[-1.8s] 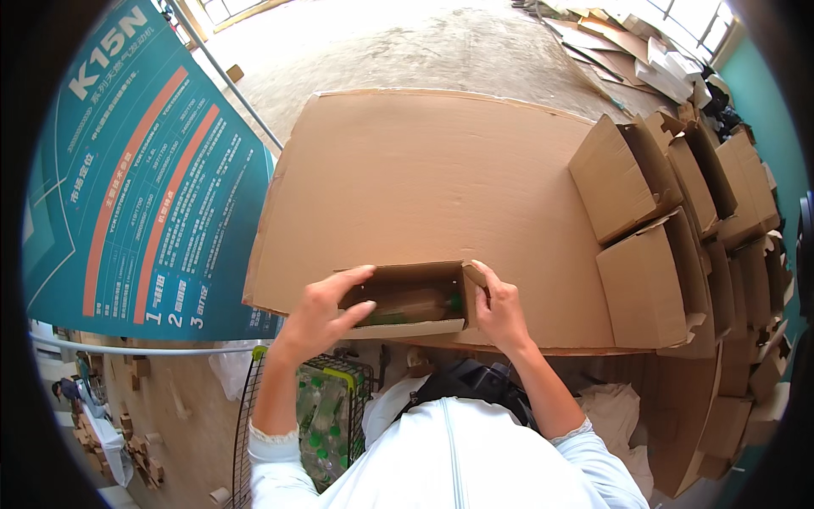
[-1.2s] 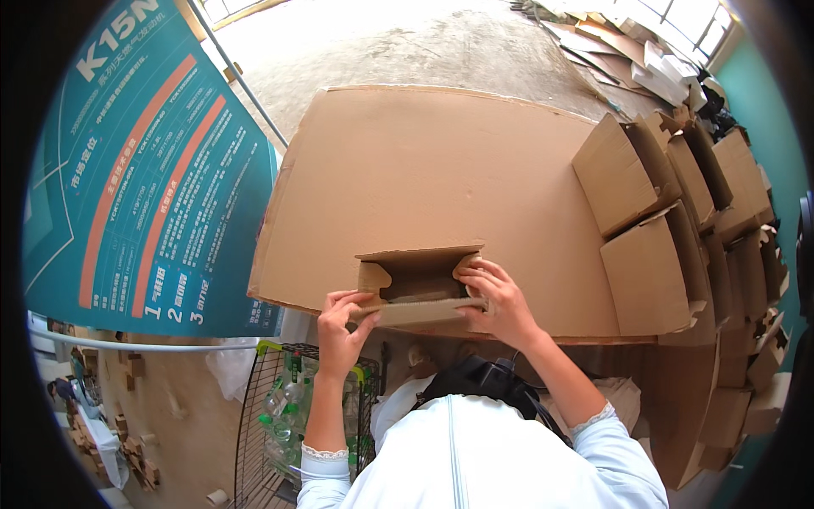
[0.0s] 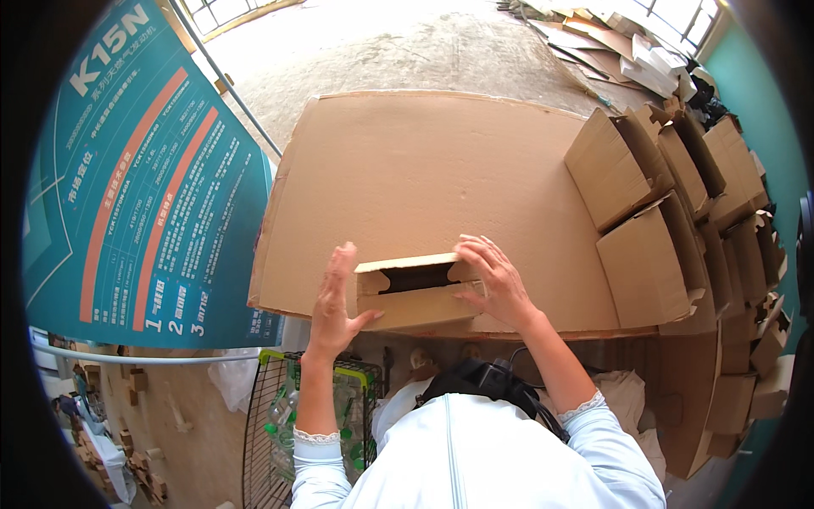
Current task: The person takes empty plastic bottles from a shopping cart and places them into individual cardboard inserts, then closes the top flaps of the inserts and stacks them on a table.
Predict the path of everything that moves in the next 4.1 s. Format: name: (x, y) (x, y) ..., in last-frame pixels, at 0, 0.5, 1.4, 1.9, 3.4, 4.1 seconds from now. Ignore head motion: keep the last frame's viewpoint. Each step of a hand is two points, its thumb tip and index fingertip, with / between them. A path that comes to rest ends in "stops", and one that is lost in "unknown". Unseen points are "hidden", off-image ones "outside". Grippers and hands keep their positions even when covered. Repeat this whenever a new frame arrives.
small cardboard box: (415, 293) (418, 292) (329, 172) (313, 114) (302, 111) (302, 111)
large cardboard box: (650, 265) (650, 265) (650, 265) (650, 265) (650, 265) (599, 269)
left hand: (384, 308)/(359, 255) (391, 326)/(398, 259) (329, 201)/(301, 162) (313, 127)/(286, 107) (566, 306)/(575, 279) (599, 316)/(600, 316)
right hand: (460, 290)/(457, 252) (456, 320)/(435, 257) (421, 253)/(403, 211) (465, 301)/(461, 272) (614, 337)/(611, 316) (639, 345)/(651, 318)

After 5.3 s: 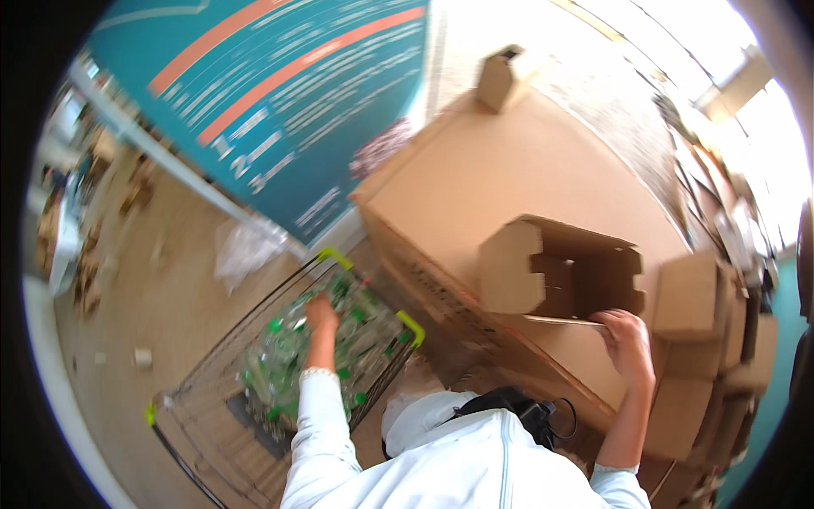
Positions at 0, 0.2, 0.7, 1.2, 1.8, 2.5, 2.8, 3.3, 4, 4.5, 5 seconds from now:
large cardboard box: (560, 271) (561, 284) (571, 291) (572, 297) (571, 291) (566, 287) (565, 288) (574, 292) (599, 296) (592, 293) (604, 298)
clear plastic bottle with green label: (318, 312) (319, 298) (284, 286) (626, 288) (546, 291) (569, 292) stops
clear plastic bottle with green cap: hidden hidden hidden hidden hidden hidden (318, 328) (319, 325) (650, 266) (544, 310) (600, 323)
left hand: (340, 314)/(320, 293) (337, 313)/(315, 288) (292, 304)/(291, 283) (603, 322)/(603, 270) (524, 286)/(524, 284) (302, 317)/(292, 304) (324, 340)/(321, 326) (326, 346)/(308, 320) (635, 323)/(635, 243) (522, 322)/(524, 294) (585, 306)/(590, 268)
right hand: (598, 330)/(596, 320) (590, 347)/(589, 340) (596, 355)/(591, 340) (589, 347)/(592, 345) (573, 350)/(577, 351) (600, 335)/(610, 333) (608, 338)/(616, 331) (594, 341)/(602, 342) (605, 347)/(610, 341) (599, 352)/(604, 347) (637, 360)/(661, 334)

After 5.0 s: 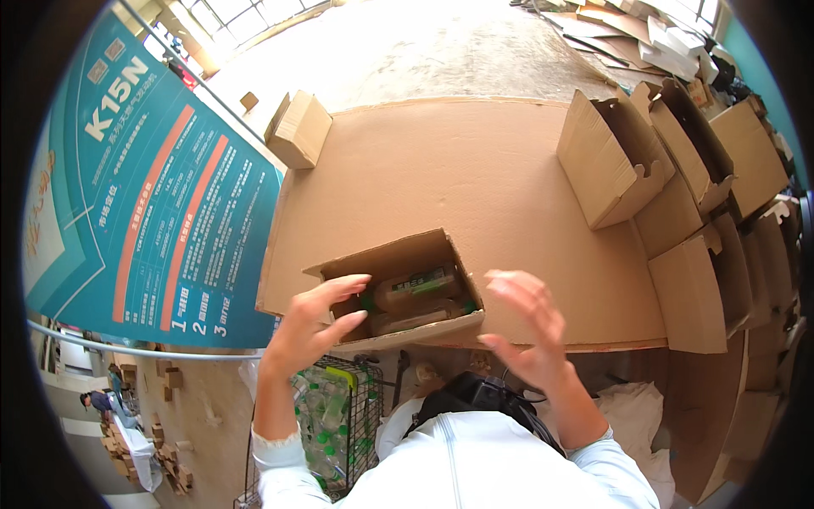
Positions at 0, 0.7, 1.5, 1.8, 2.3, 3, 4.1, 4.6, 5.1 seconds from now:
large cardboard box: (401, 291) (392, 298) (401, 298) (402, 297) (327, 244) (275, 197) (268, 199) stops
large cardboard box: (613, 157) (613, 157) (613, 157) (613, 157) (613, 157) (613, 157) (613, 157) (597, 158) (403, 252)
left hand: (364, 320)/(360, 279) (362, 344)/(348, 319) (383, 355)/(356, 276) (378, 354)/(357, 280) (333, 293)/(290, 258) (285, 221)/(248, 209) (321, 311)/(294, 285) (413, 333)/(407, 314) (370, 384)/(364, 376)
right hand: (478, 333)/(489, 288) (446, 314)/(442, 272) (449, 294)/(453, 249) (450, 282)/(455, 239) (338, 189)/(334, 182) (278, 178)/(312, 161) (580, 224)/(597, 193) (587, 181)/(597, 179) (451, 291)/(446, 286)

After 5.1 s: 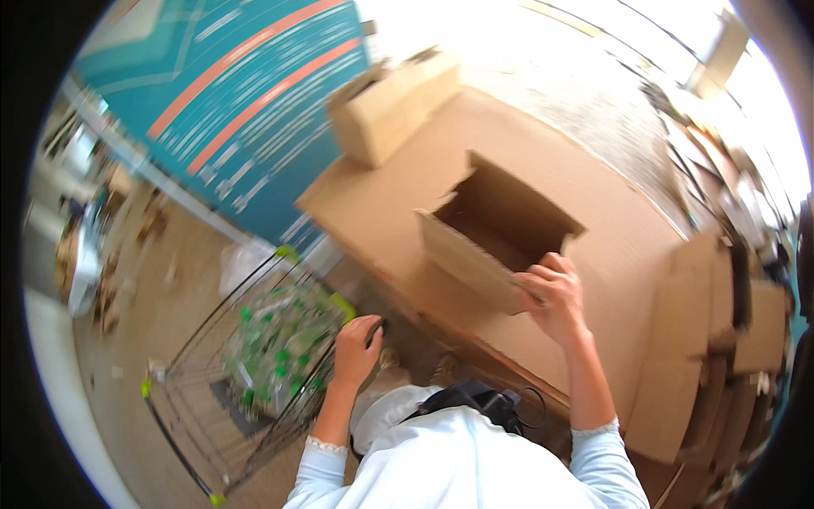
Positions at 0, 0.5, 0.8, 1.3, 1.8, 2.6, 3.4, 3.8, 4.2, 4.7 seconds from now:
large cardboard box: (496, 234) (447, 231) (445, 234) (458, 250) (507, 286) (509, 272) (497, 268) (490, 264) (499, 272) (497, 266)
clear plastic bottle with green label: hidden (239, 362) (260, 366) (214, 347) (451, 257) (491, 283) hidden hidden (491, 278) (491, 278)
clear plastic bottle with green label: hidden hidden hidden hidden hidden hidden (309, 334) (323, 332) (312, 325) (248, 238)
left hand: (380, 331)/(379, 320) (263, 371)/(243, 363) (279, 383)/(257, 376) (229, 339)/(218, 342) (466, 317)/(480, 227) (468, 269)/(476, 265) (285, 332)/(282, 319) (326, 348)/(319, 331) (320, 343)/(306, 317) (248, 247)/(233, 209)
right hand: (520, 290)/(521, 282) (472, 270)/(471, 267) (464, 294)/(461, 285) (487, 318)/(491, 320) (525, 350)/(529, 353) (521, 341)/(534, 339) (553, 333)/(559, 318) (533, 338)/(539, 318) (525, 347)/(531, 336) (515, 343)/(517, 337)

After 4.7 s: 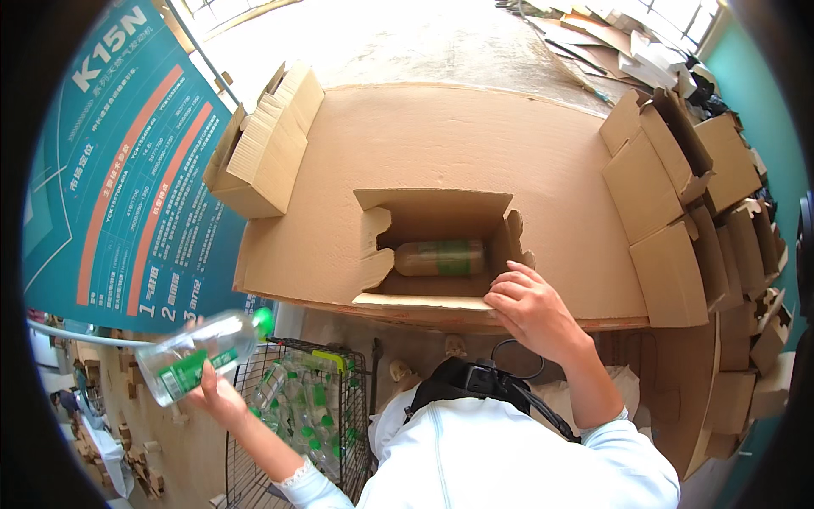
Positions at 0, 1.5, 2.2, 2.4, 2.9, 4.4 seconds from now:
large cardboard box: (436, 248) (438, 249) (444, 258) (438, 257) (341, 250) (254, 227)
clear plastic bottle with green label: (203, 355) (432, 249) hidden hidden hidden hidden
left hand: (208, 363)/(178, 335) (382, 276)/(357, 229) (401, 304)/(411, 219) (391, 297)/(420, 216) (304, 288)/(316, 216) (251, 266)/(237, 219)
right hand: (494, 309)/(493, 304) (489, 269)/(515, 213) (483, 303)/(496, 238) (493, 308)/(497, 231) (403, 280)/(393, 207) (471, 291)/(479, 251)

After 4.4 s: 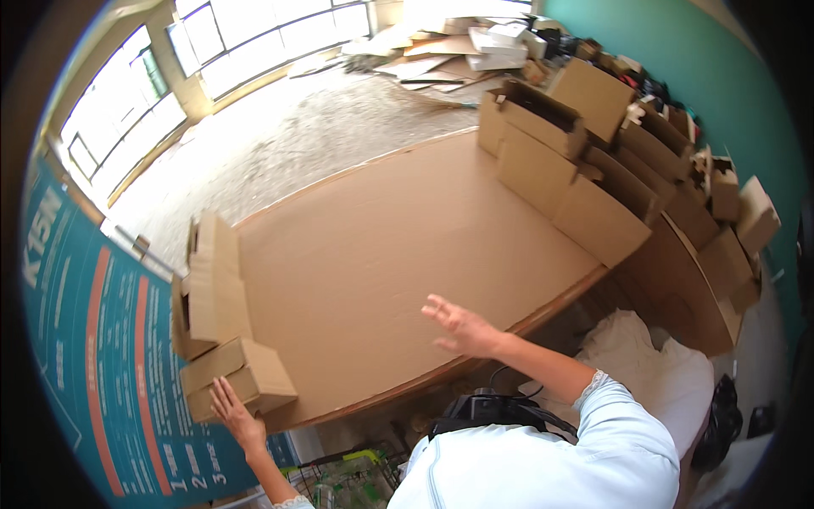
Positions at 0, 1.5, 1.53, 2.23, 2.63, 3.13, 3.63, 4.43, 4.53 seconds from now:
narrow cardboard box: (541, 118) (509, 96) (499, 104) (362, 326) (364, 337) (372, 349) (379, 338) (401, 324) (406, 320)
clear plastic bottle with green cap: hidden hidden hidden outside outside outside outside (418, 322) (419, 320)
left hand: (251, 414)/(220, 378) (293, 410)/(265, 390) (294, 409)/(266, 390) outside outside outside outside (412, 353)/(392, 312) (405, 349)/(390, 311)
right hand: (439, 342)/(426, 307) (545, 139)/(554, 142) (540, 144)/(549, 148) (410, 334)/(421, 330) (410, 356)/(423, 354) (429, 369)/(436, 363) (440, 348)/(439, 341) (459, 331)/(461, 331) (459, 333)/(459, 329)

